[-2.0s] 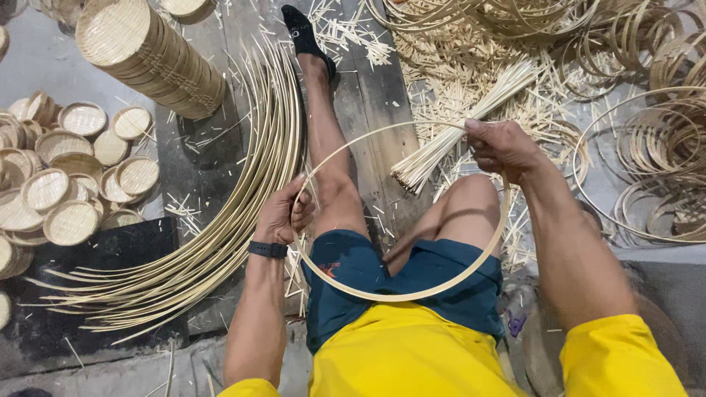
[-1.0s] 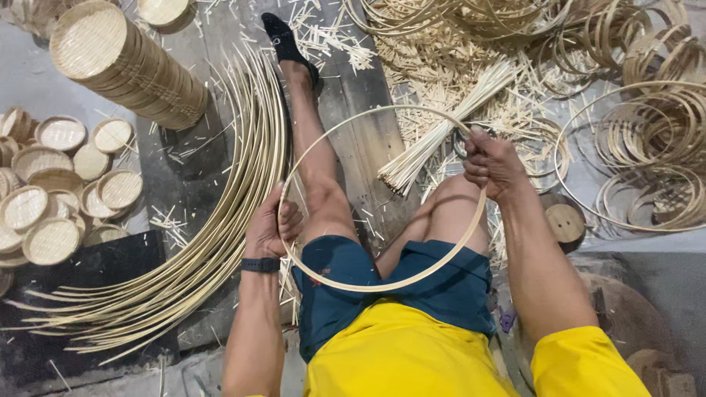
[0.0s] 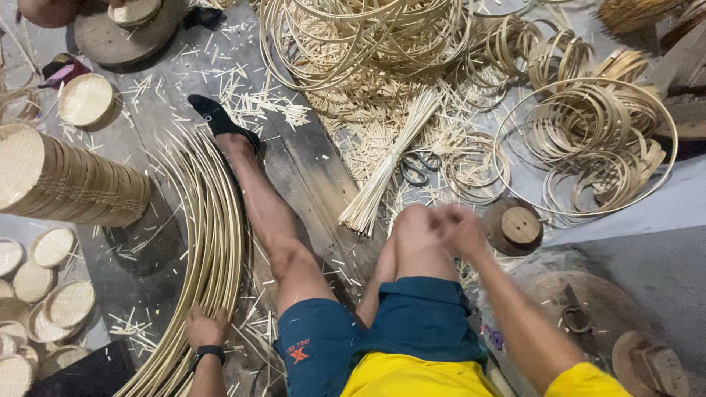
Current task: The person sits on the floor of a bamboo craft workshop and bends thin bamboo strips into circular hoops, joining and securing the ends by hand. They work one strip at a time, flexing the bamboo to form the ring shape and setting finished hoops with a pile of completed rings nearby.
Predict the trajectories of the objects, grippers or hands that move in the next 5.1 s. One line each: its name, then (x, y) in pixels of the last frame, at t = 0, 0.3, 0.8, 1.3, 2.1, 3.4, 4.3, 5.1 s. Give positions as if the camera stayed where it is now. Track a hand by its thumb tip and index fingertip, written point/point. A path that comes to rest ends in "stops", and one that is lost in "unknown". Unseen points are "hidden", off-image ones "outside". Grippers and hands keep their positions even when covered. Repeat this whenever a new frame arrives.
long flat bamboo strip: hidden (203, 305) (179, 325) (264, 327) (264, 298) (340, 271) (324, 276) (352, 265)
left hand: (229, 297)/(191, 287) (220, 294)/(209, 294) (213, 316)/(207, 317) (289, 315)/(285, 307) (171, 349)/(116, 387) (110, 312)/(143, 311) (334, 232)/(335, 248) (346, 259)/(352, 264)
right hand: (436, 214)/(429, 216) (395, 261)/(399, 259) (378, 219)/(372, 215) (419, 172)/(412, 166) (452, 186)/(445, 181) (495, 159)/(490, 146) (380, 225)/(345, 237) (379, 252)/(367, 242)

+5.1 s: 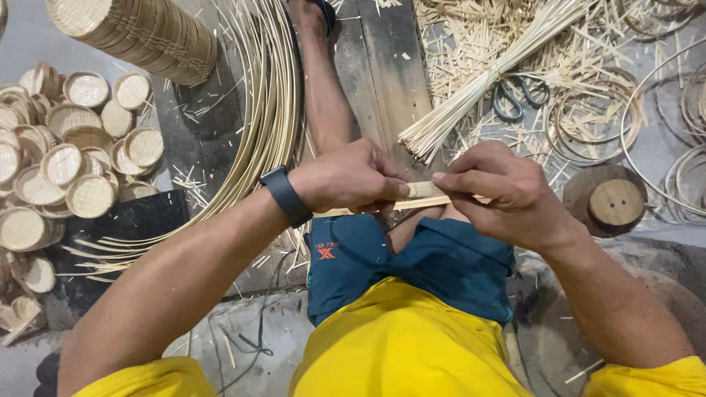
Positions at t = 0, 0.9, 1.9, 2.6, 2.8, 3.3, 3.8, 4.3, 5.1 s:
long flat bamboo strip: (410, 201) (425, 197) (427, 190) (306, 133) (306, 133) (318, 149) (386, 164) (343, 91) (415, 182)
thin bamboo tying strip: hidden hidden hidden hidden hidden hidden hidden (455, 212) (410, 217)
left hand: (405, 192)/(410, 199) (427, 185)/(433, 197) (409, 175)/(420, 181) (199, 171)/(226, 170) (209, 175)/(237, 174) (227, 196)/(253, 192) (303, 194)/(327, 195) (241, 156)/(266, 140) (364, 184)/(373, 197)
right hand: (447, 196)/(438, 181) (453, 189)/(491, 172) (530, 176)/(515, 155) (416, 150)/(420, 156) (418, 155)/(414, 150) (418, 174)/(412, 162) (543, 242)/(526, 215) (413, 272)/(388, 261) (489, 220)/(472, 220)

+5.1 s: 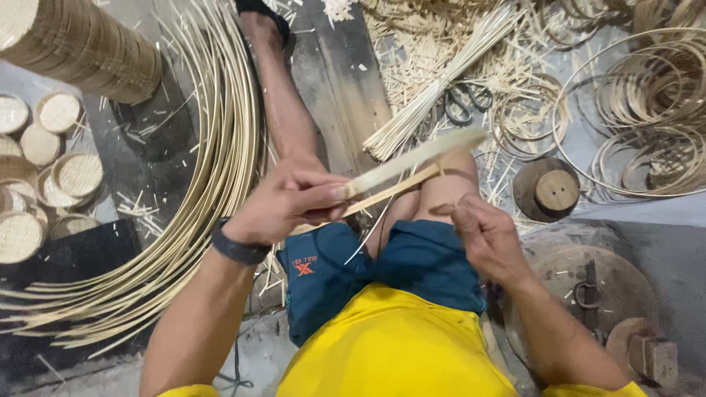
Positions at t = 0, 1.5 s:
long flat bamboo strip: (388, 181) (408, 181)
left hand: (340, 187)/(349, 199) (375, 194)/(379, 205)
right hand: (455, 211)/(439, 213) (421, 233)/(412, 238)

